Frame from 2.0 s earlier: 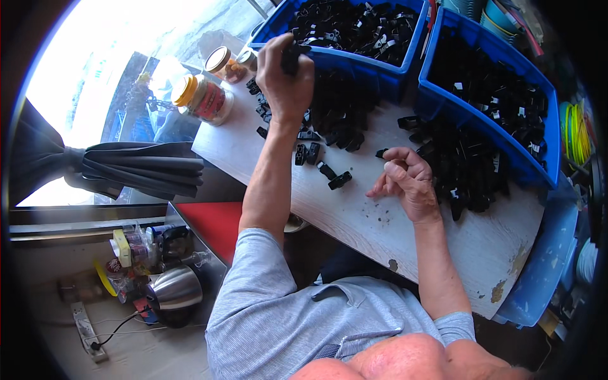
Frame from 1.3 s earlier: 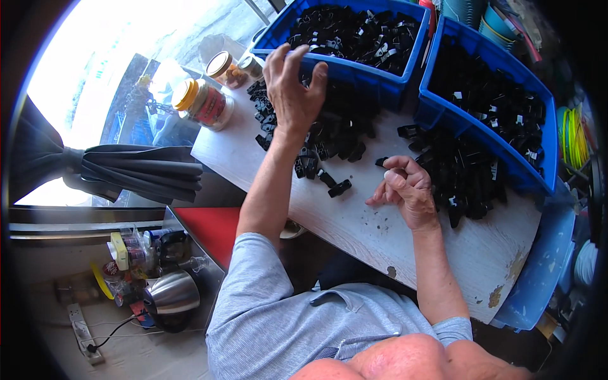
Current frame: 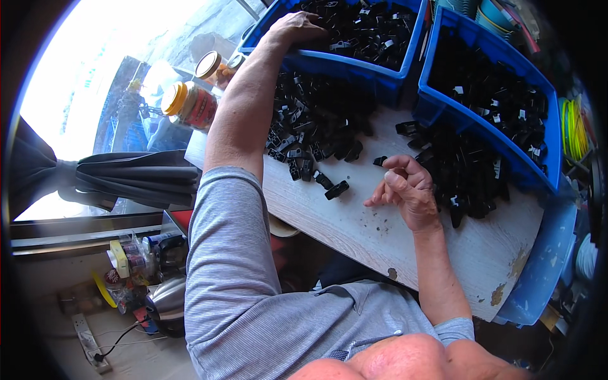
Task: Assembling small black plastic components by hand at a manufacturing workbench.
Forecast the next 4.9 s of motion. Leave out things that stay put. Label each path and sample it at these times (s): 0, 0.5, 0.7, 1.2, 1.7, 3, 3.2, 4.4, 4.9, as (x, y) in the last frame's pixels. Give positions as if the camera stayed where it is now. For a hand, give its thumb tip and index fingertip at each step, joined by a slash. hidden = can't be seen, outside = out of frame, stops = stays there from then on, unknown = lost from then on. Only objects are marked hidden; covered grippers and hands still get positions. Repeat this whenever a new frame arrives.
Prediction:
handful of black plastic parts: hidden hidden hidden (309, 21) (267, 5) hidden hidden hidden hidden
black plastic clip part: (336, 190) (336, 190) (336, 190) (336, 190) (336, 190) (336, 190) (345, 192) (391, 203) (385, 197)
black plastic clip part: hidden hidden hidden hidden hidden (348, 126) (374, 173) hidden (426, 183)
left hand: (325, 34)/(319, 18) (328, 32)/(323, 15) (323, 38)/(320, 26) (326, 21)/(316, 10) (282, 11)/(270, 10) (345, 140)/(349, 127) (366, 177)/(375, 188) (384, 203)/(389, 188) (384, 200)/(384, 184)
right hand: (387, 174)/(382, 165) (388, 175)/(382, 165) (385, 176)/(379, 166) (386, 175)/(379, 165) (387, 175)/(381, 165) (386, 172)/(383, 154) (378, 180)/(375, 160) (432, 202)/(446, 192) (431, 197)/(441, 191)

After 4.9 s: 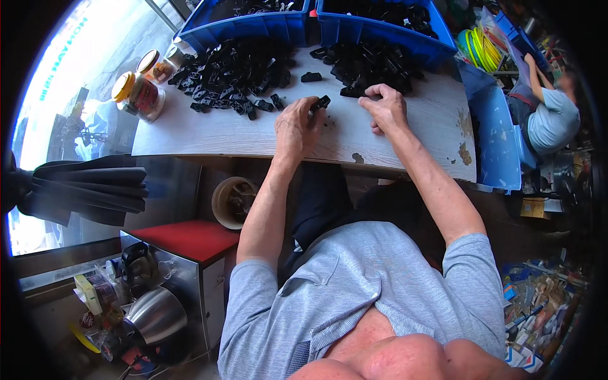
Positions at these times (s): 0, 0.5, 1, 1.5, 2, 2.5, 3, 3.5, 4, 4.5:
black plastic clip part: (321, 103) (316, 98) (343, 98) (342, 109) (330, 108) (331, 112) (339, 113) (366, 107) hidden hidden
black plastic clip part: (351, 92) (352, 90) (343, 90) (347, 107) (335, 106) (333, 112) (340, 113) (369, 108) hidden hidden
black plastic clip part: (311, 77) (311, 77) (311, 77) (311, 77) (311, 77) (311, 77) (311, 77) (316, 76) (308, 89) (321, 96)
left hand: (322, 111)/(317, 99) (320, 106)/(313, 96) (342, 95)/(341, 91) (337, 115)/(340, 100) (326, 115)/(328, 100) (318, 116)/(329, 103) (322, 122)/(336, 105) (312, 83)/(312, 73) (297, 80)/(297, 78) (309, 101)/(318, 88)
right hand: (361, 99)/(367, 95) (352, 99)/(361, 97) (346, 111)/(348, 111) (346, 120)/(342, 105) (341, 121)/(336, 107) (339, 120)/(336, 108) (339, 121)/(336, 108) (367, 115)/(371, 108) (448, 105)/(450, 106) (388, 102)/(395, 94)

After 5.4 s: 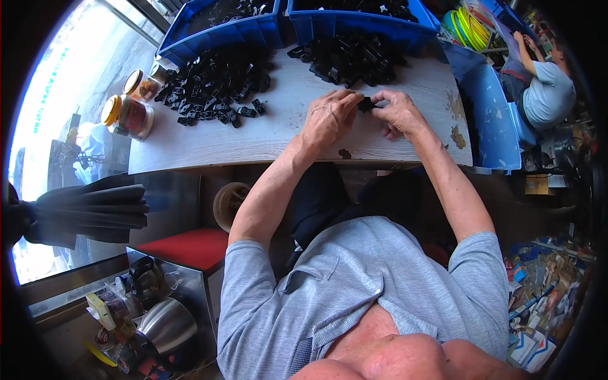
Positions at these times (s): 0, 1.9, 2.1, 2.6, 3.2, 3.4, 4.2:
black plastic clip part: (258, 106) (318, 106) (316, 105) (322, 111) (327, 113) (327, 113) (322, 113)
black plastic clip part: hidden hidden (397, 83) (405, 100) (406, 99) (409, 100) (389, 118)
left hand: (354, 107)/(361, 96) (312, 113)/(315, 98) (313, 114)/(314, 99) (319, 119)/(320, 105) (321, 121)/(324, 107) (322, 122)/(324, 106) (379, 121)/(386, 111)
right hand: (372, 110)/(370, 102) (391, 62)/(395, 62) (398, 75)/(402, 75) (400, 90)/(412, 87) (400, 100)/(414, 95) (401, 100)/(414, 93) (393, 113)/(395, 121)

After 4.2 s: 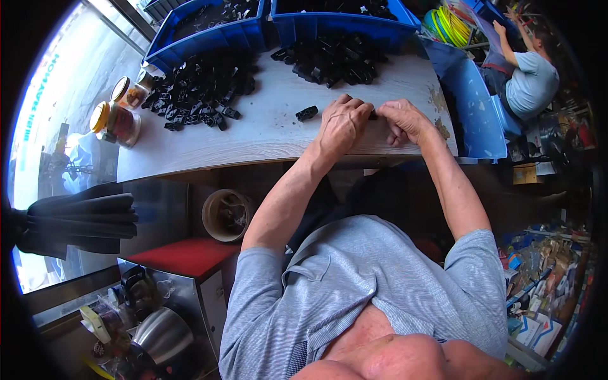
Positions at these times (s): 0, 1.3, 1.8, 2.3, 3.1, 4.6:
black plastic clip part: (307, 113) (369, 110) (370, 112) (368, 111) hidden hidden
black plastic clip part: (220, 122) (220, 122) (220, 122) (220, 122) (273, 100) (274, 97)
left hand: (363, 117)/(370, 107) (354, 117)/(366, 104) (352, 125)/(367, 108) (346, 126)/(359, 106) (274, 103)/(273, 93) (274, 105)/(272, 91)
right hand: (377, 109)/(380, 117) (368, 119)/(360, 107) (370, 120)/(363, 109) (364, 117)/(363, 109) (389, 82)/(392, 82) (368, 88)/(372, 89)

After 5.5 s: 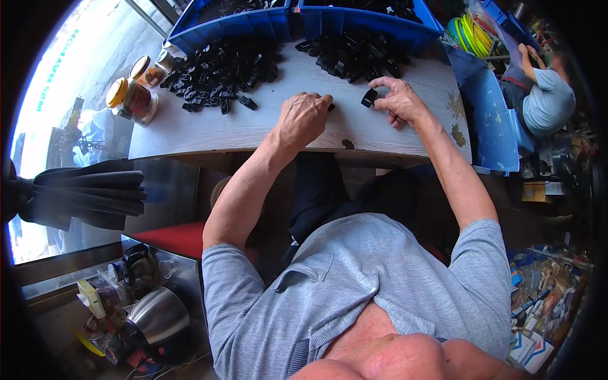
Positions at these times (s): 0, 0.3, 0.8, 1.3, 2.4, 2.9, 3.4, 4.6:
black plastic clip part: (330, 106) (331, 102) (368, 104) (371, 103) hidden hidden hidden hidden
black plastic clip part: (248, 102) (248, 102) (248, 102) (248, 102) (283, 97) (286, 95) (274, 97) (268, 94)
black plastic clip part: hidden hidden hidden hidden hidden (395, 75) (387, 106) (374, 104)
left hand: (321, 110)/(324, 103) (326, 109)/(330, 95) (359, 107)/(368, 98) (356, 116)/(374, 94) (286, 98)/(284, 87) (284, 98)/(287, 84) (379, 108)/(380, 103) (264, 91)/(263, 85)
right hand: (377, 104)/(371, 85) (370, 106)/(372, 96) (369, 111)/(367, 101) (370, 110)/(368, 102) (390, 74)/(399, 71) (399, 78)/(404, 86) (390, 102)/(397, 114) (372, 111)/(376, 101)

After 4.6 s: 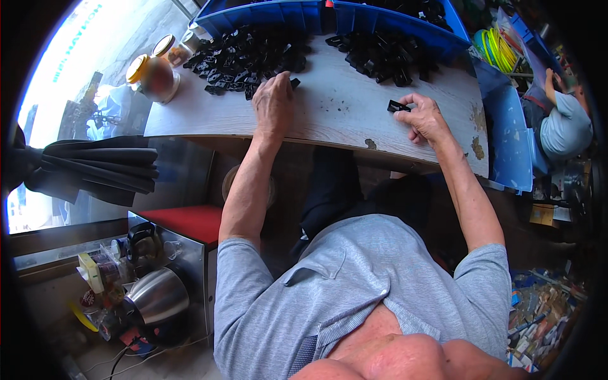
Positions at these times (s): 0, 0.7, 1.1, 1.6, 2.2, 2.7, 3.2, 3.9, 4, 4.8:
black plastic clip part: (294, 85) (392, 111) (397, 114) (398, 113) (461, 95) hidden hidden hidden hidden hidden
black plastic clip part: (398, 106) (397, 110) (400, 113) (399, 113) (460, 95) hidden hidden hidden hidden hidden
black plastic clip part: (249, 93) (249, 93) (249, 93) (249, 93) (258, 90) (304, 97) (340, 100) (395, 93) (400, 103) (408, 109)
black plastic clip part: hidden hidden hidden hidden hidden (423, 78) (413, 90) (406, 103) (405, 105) (411, 109)
left hand: (290, 81)/(289, 75) (379, 115)/(391, 101) (379, 122)/(397, 106) (375, 131)/(396, 106) (251, 104)/(262, 88) (295, 107)/(303, 91) (337, 110)/(338, 93) (385, 99)/(391, 86) (389, 101)/(398, 91) (392, 117)/(407, 101)
right hand: (396, 113)/(400, 104) (392, 117)/(391, 107) (393, 121)/(391, 111) (394, 121)/(391, 112) (462, 92)/(464, 93) (423, 74)/(428, 80) (414, 95)/(418, 99) (409, 111)/(409, 101) (408, 113)/(406, 103) (408, 117)/(404, 107)

